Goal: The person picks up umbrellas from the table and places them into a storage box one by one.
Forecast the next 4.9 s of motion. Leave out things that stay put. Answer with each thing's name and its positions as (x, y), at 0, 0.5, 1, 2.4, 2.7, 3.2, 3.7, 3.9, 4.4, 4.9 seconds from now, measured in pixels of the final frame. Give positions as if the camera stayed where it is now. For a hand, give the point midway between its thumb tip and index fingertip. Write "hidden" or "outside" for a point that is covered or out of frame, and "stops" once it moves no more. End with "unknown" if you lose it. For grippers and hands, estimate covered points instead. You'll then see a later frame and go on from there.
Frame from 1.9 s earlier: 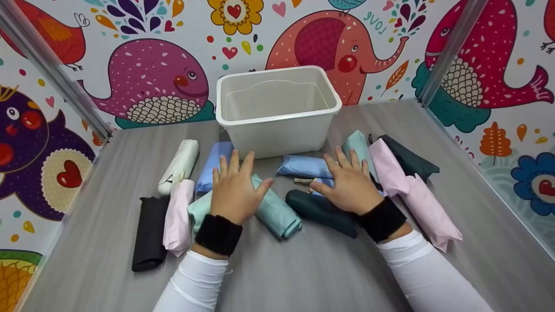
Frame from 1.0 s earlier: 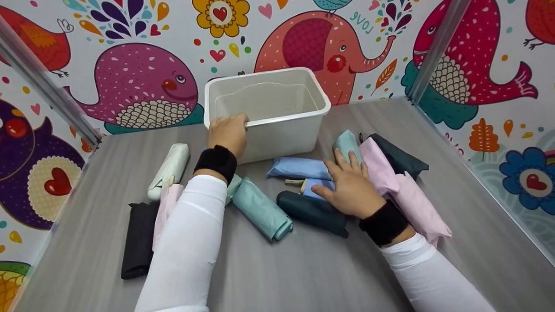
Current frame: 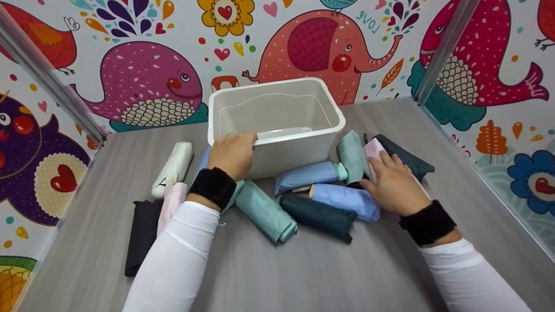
pink folded umbrella: (425, 212) (425, 212) (425, 211) (431, 183) (415, 155) (341, 110) (307, 103) (305, 108) (301, 121) hidden
right hand: (365, 174) (403, 189) (410, 212) (431, 191) (419, 162) (346, 117) (310, 108) (308, 113) (303, 126) (305, 134)

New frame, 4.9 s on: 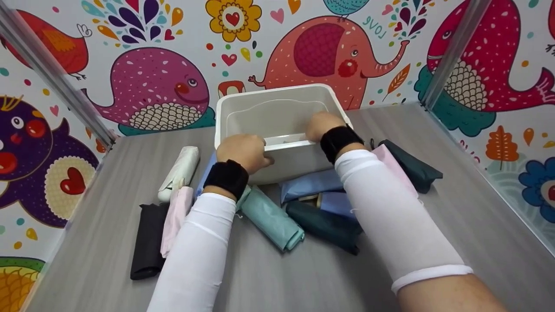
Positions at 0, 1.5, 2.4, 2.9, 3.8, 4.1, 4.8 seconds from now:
pink folded umbrella: (392, 166) (392, 166) (382, 177) (382, 177) (383, 142) (362, 109) (278, 86)
right hand: (311, 139) (333, 113) (388, 185) (387, 180) (387, 137) (370, 101) (297, 76)

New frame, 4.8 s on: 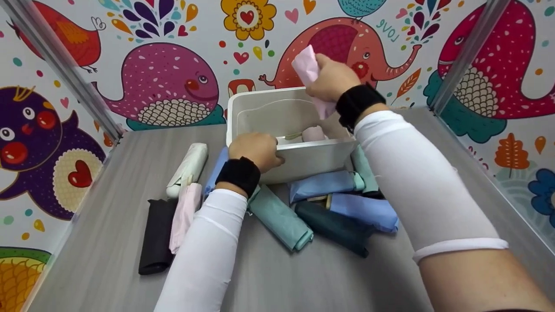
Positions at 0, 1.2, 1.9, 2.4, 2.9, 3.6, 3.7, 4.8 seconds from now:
pink folded umbrella: (315, 82) (304, 108) (313, 112) (315, 120) (310, 127) (304, 136) (300, 137) (285, 139)
right hand: (312, 76) (301, 109) (313, 123) (321, 133) unknown

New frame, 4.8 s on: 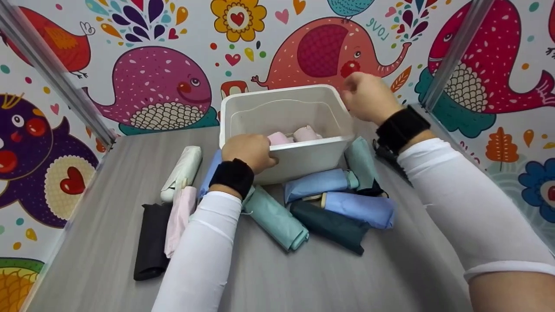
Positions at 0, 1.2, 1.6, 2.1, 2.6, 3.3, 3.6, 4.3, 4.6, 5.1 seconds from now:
dark green folded umbrella: (394, 162) (394, 162) (394, 162) (406, 165) (405, 164) (406, 161) (408, 154) (393, 128) (379, 108) (337, 92)
right hand: (341, 94) (378, 128) (391, 144) (403, 163) (406, 173) (408, 171) (409, 163) (394, 138) (382, 119) (340, 101)

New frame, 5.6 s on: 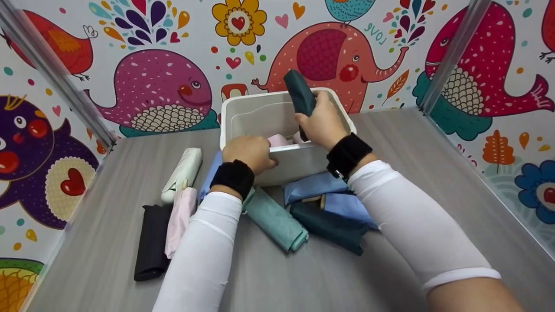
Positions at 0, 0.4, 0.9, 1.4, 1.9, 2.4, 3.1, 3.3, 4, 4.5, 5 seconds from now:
dark green folded umbrella: (303, 101) (299, 107) (292, 112) (288, 119) (285, 125) (284, 133) (284, 135) (285, 137) (290, 137) (295, 137) (295, 137)
right hand: (304, 108) (301, 112) (293, 116) (289, 123) (286, 129) (286, 135) (288, 141) (290, 145) (293, 144) (288, 127) (316, 119)

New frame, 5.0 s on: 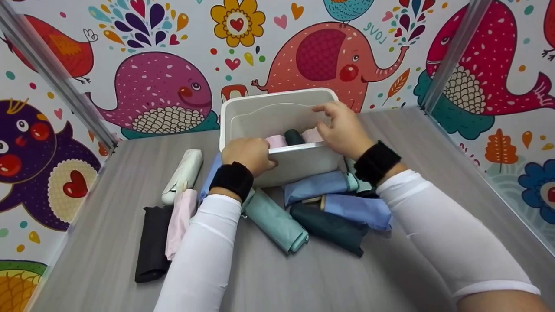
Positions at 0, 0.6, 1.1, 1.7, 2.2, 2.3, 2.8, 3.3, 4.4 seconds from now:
mint green folded umbrella: (356, 173) (356, 173) (356, 173) (356, 173) (357, 163) (358, 163) (360, 162) (361, 161) (365, 159)
right hand: (314, 120) (359, 116) (369, 133) (365, 154) (362, 165) (362, 168) (361, 175) (364, 175) (367, 173)

